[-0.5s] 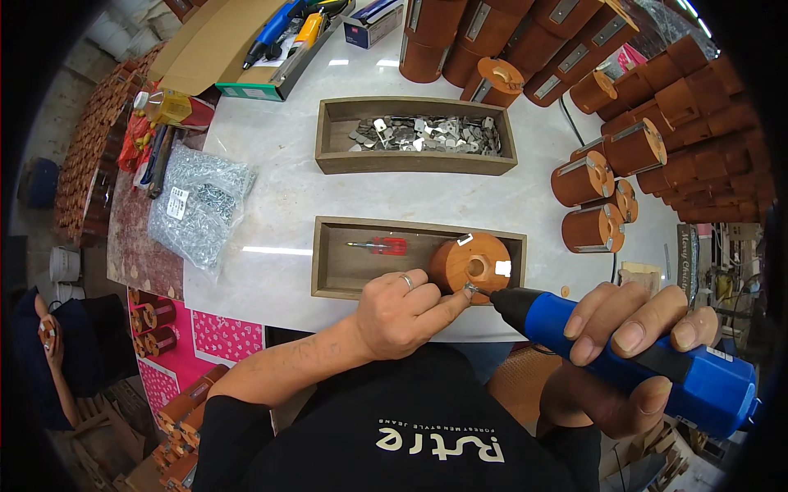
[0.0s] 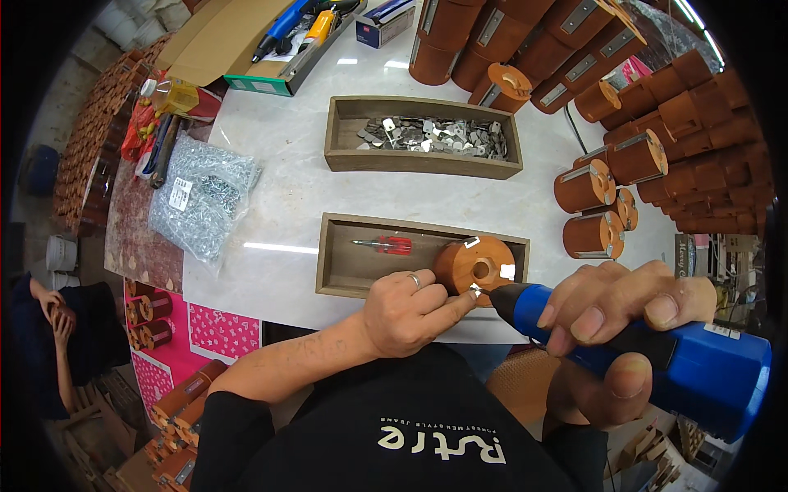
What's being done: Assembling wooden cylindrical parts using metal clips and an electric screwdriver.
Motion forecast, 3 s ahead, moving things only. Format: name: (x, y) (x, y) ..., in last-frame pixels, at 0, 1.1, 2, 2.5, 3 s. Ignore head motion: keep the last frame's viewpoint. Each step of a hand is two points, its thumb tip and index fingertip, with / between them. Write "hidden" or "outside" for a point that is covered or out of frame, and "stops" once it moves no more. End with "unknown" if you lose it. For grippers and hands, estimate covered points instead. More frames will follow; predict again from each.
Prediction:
blue electric screwdriver: (643, 348) (630, 349) (590, 306) (579, 310) (577, 314)
left hand: (441, 313)/(476, 292) (445, 315)/(472, 294) (457, 287)/(457, 228) (461, 153)/(455, 141) (452, 111)/(438, 117)
right hand: (620, 390)/(663, 301) (567, 387)/(613, 281) (560, 306)/(571, 274) (551, 307)/(562, 285) (551, 309)/(562, 287)

